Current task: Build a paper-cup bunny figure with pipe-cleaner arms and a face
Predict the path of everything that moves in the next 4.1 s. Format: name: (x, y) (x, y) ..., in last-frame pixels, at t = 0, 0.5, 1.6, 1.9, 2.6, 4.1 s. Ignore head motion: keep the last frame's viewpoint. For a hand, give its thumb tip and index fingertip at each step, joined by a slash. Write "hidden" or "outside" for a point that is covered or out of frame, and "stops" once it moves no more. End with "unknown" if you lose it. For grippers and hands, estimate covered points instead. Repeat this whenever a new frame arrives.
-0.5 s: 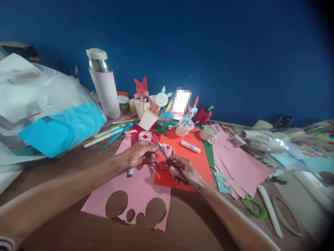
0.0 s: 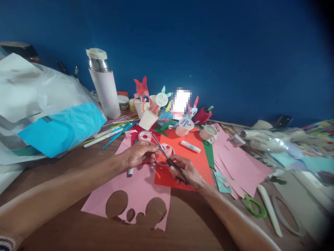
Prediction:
black-handled scissors: (170, 162) (170, 162) (183, 151) (185, 150) (182, 151) (184, 149)
left hand: (158, 149)/(158, 151) (158, 149)/(158, 150) (156, 146)/(158, 147) (156, 145)/(157, 146) (157, 146)/(157, 143) (162, 157)/(163, 160)
right hand: (169, 167)/(167, 165) (170, 167)/(168, 165) (184, 159)/(183, 149) (191, 158)/(186, 146) (186, 156)/(184, 147) (167, 158)/(166, 162)

